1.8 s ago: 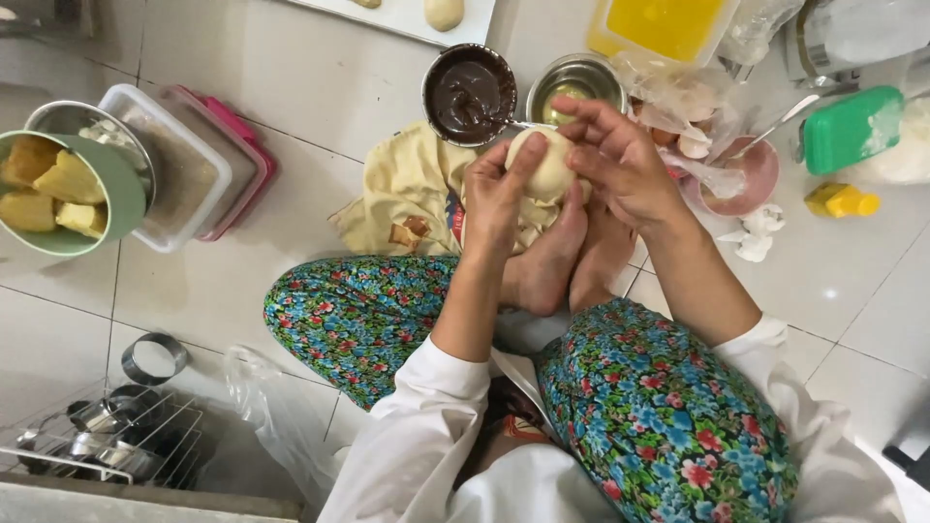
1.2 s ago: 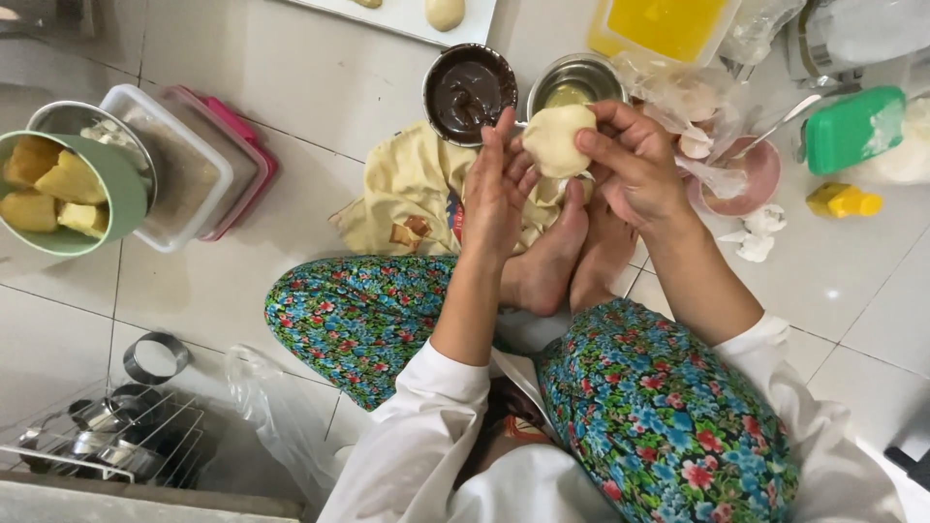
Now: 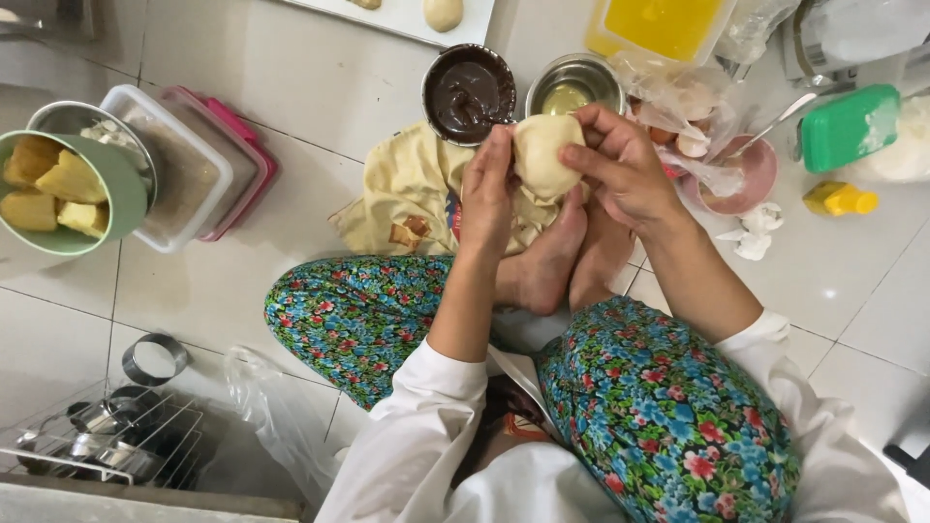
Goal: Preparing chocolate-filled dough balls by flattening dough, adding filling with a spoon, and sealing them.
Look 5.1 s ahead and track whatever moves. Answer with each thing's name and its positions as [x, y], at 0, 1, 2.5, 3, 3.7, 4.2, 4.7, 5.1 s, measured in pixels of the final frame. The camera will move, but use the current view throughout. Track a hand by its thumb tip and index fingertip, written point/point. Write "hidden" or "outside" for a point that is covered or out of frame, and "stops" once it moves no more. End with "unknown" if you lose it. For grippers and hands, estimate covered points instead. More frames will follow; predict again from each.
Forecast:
pale dough piece: [548, 154] [548, 142] [552, 163] [542, 124] [544, 125] [546, 130] [552, 106] [563, 119]
left hand: [498, 136]/[519, 121] [519, 140]/[526, 130] [530, 133]/[547, 165] [527, 158]/[522, 104] [511, 135]/[520, 118] [487, 125]/[521, 115] [528, 131]/[518, 98] [527, 122]/[518, 85]
right hand: [564, 146]/[567, 124] [572, 133]/[566, 100] [556, 140]/[557, 138] [568, 175]/[562, 97] [568, 155]/[569, 108] [568, 135]/[566, 106] [575, 150]/[594, 99] [587, 119]/[584, 96]

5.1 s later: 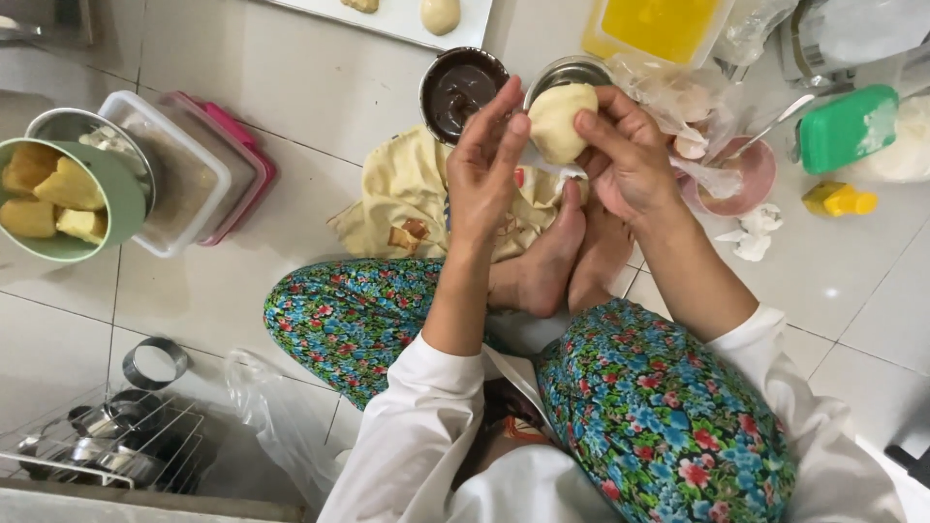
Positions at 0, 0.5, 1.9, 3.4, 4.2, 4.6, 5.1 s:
pale dough piece: [561, 122] [557, 146] [553, 105] [549, 144] [528, 135] stops
left hand: [524, 125]/[516, 88] [548, 133]/[543, 130] [551, 149]/[502, 91] [512, 128]/[535, 128] [503, 124]/[526, 95] [531, 164]/[530, 107] [538, 139]/[529, 91]
right hand: [584, 122]/[581, 99] [564, 134]/[568, 121] [574, 147]/[584, 71] [584, 128]/[563, 122] [556, 155]/[559, 114] [568, 149]/[563, 98] [572, 146]/[586, 105]

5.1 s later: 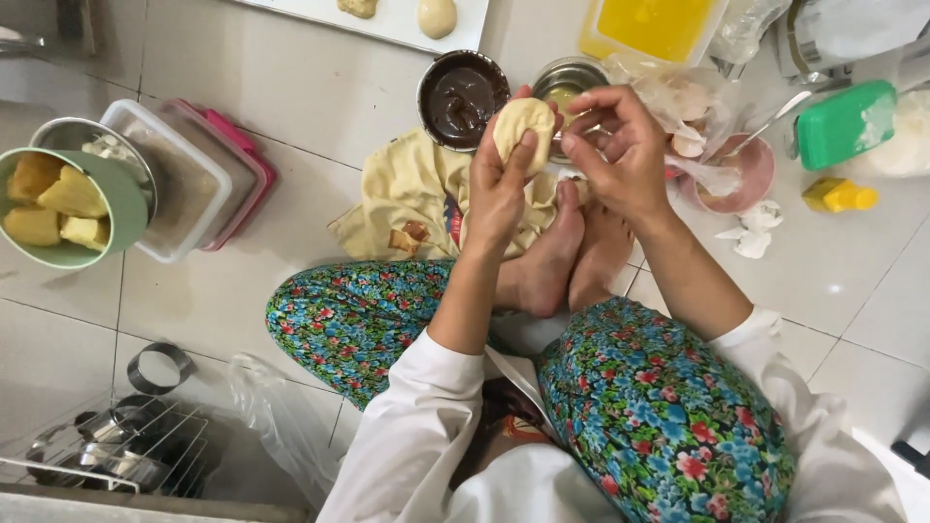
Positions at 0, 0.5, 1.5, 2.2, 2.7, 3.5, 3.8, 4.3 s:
pale dough piece: [523, 134] [533, 135] [527, 136] [532, 140] [528, 134] [497, 112] [473, 99] [449, 90]
chocolate-coated metal spoon: hidden hidden hidden hidden hidden [388, 122] [388, 122] [410, 127]
left hand: [535, 138]/[526, 90] [528, 127]/[531, 92] [507, 129]/[528, 99] [537, 156]/[535, 99] [538, 138]/[535, 99] [508, 116]/[501, 72] [476, 88]/[485, 87] [446, 83]/[454, 69]
right hand: [569, 145]/[583, 103] [551, 139]/[563, 124] [552, 141]/[539, 128] [564, 136]/[570, 112] [545, 151]/[550, 118] [509, 96]/[510, 92] [498, 110]/[489, 69] [490, 82]/[484, 35]

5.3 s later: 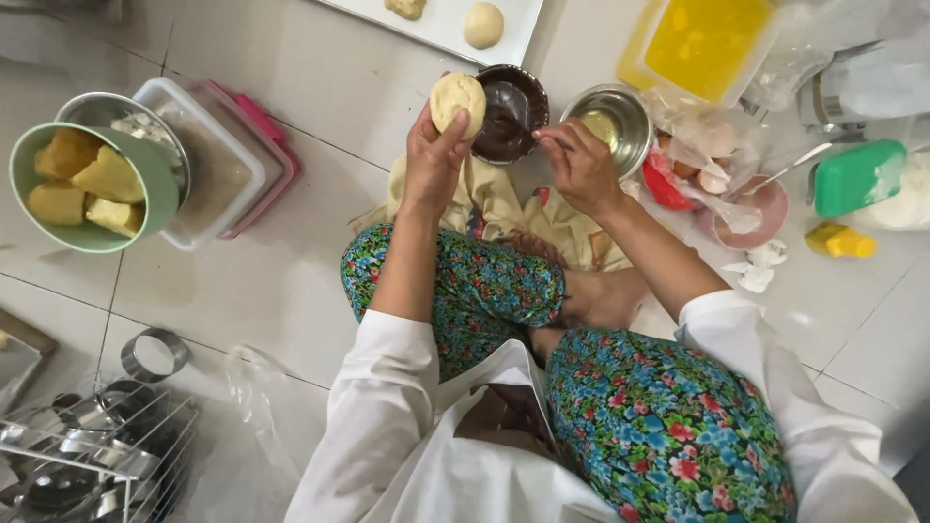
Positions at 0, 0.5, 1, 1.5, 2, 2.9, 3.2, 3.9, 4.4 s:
pale dough piece: [458, 106] [463, 105] [438, 108] [436, 104] [463, 103] [481, 103] stops
chocolate-coated metal spoon: [536, 134] [539, 134] [555, 128] [579, 108] [613, 77] [564, 121] [581, 105] [595, 81] [585, 87]
left hand: [461, 110]/[454, 84] [448, 103]/[463, 86] [399, 99]/[432, 74] [375, 104]/[425, 71] [396, 99]/[457, 72] [407, 97]/[477, 66] stops
right hand: [545, 139]/[536, 134] [545, 147]/[538, 137] [575, 122]/[559, 128] [628, 95]/[607, 100] [685, 69]/[658, 68] [605, 131]/[591, 124] [620, 110]/[601, 106] [656, 73]/[633, 71] [629, 81]/[608, 82]

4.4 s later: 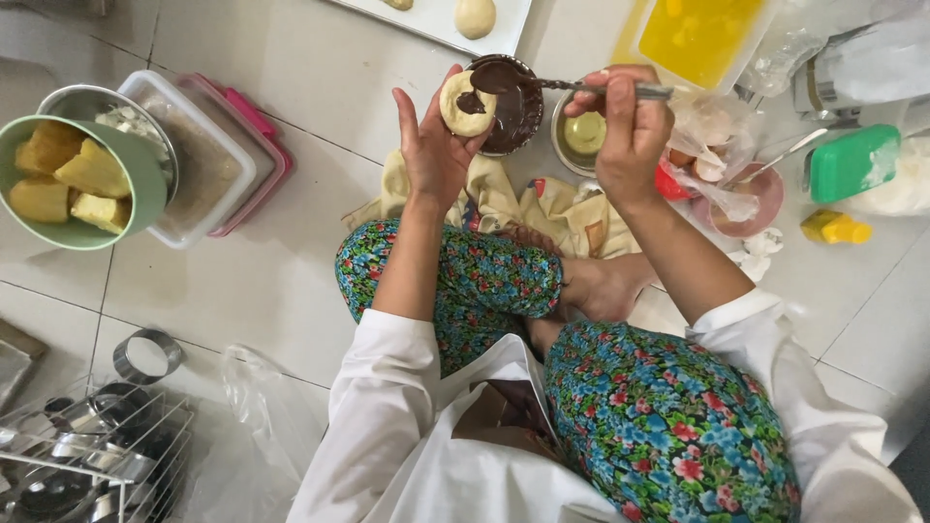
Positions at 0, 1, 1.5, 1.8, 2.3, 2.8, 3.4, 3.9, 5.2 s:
pale dough piece: [468, 105] [497, 112] [512, 125] [526, 121] [535, 140] [535, 137] [538, 153] [528, 156] [527, 150]
chocolate-coated metal spoon: [570, 86] hidden hidden hidden hidden hidden [553, 117] stops
left hand: [396, 97]/[461, 67] [496, 161]/[487, 69] [499, 181]/[495, 76] [528, 159]/[501, 78] [532, 178]/[520, 101] [515, 168]/[517, 110] [532, 184]/[526, 110] [535, 182]/[525, 104] [533, 167]/[511, 102]
right hand: [615, 80]/[595, 81] [547, 138]/[520, 83] [538, 149]/[532, 104] [555, 131]/[547, 106] [567, 133]/[566, 114] [581, 127]/[577, 112] [561, 149]/[556, 124] [548, 155]/[540, 142] [551, 144]/[548, 135]

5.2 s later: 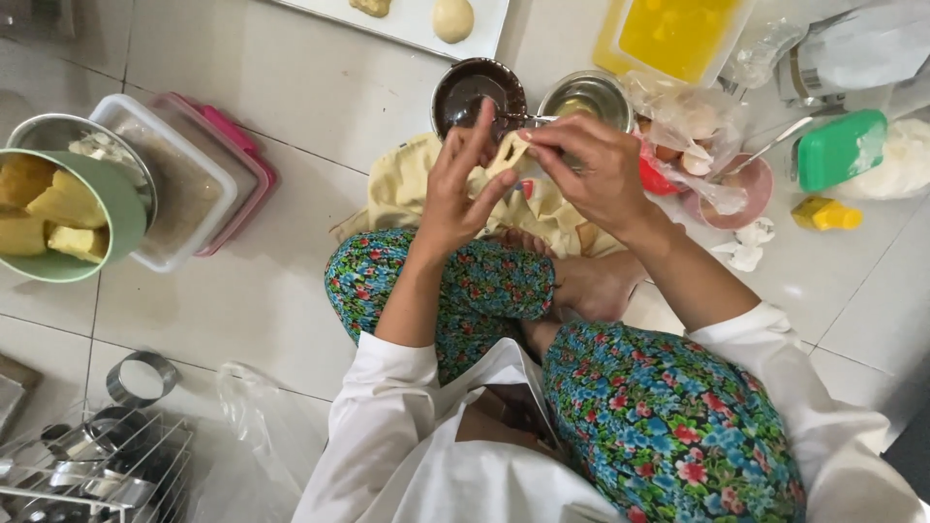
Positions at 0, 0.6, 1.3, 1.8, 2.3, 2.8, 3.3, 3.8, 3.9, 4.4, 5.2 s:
pale dough piece: [509, 154] [509, 161] [509, 148] [511, 152] [511, 156] [514, 157] [498, 147] [492, 145] [491, 140] [512, 158] [514, 154]
left hand: [516, 171]/[489, 107] [511, 175]/[517, 133] [502, 155]/[509, 117] [494, 145]/[510, 115] [498, 146]/[521, 129] [501, 147]/[518, 120] [500, 152]/[496, 98] [475, 141]/[483, 101] [470, 141]/[484, 99] [505, 145]/[515, 113] [488, 140]/[520, 117]
right hand: [533, 146]/[530, 138] [524, 165]/[525, 156] [505, 163]/[511, 130] [526, 150]/[514, 143] [519, 182]/[507, 136] [531, 162]/[525, 156] [518, 155]/[514, 140] [512, 143]/[501, 134] [499, 168]/[497, 123] [522, 154]/[514, 143] [522, 153]/[525, 140]

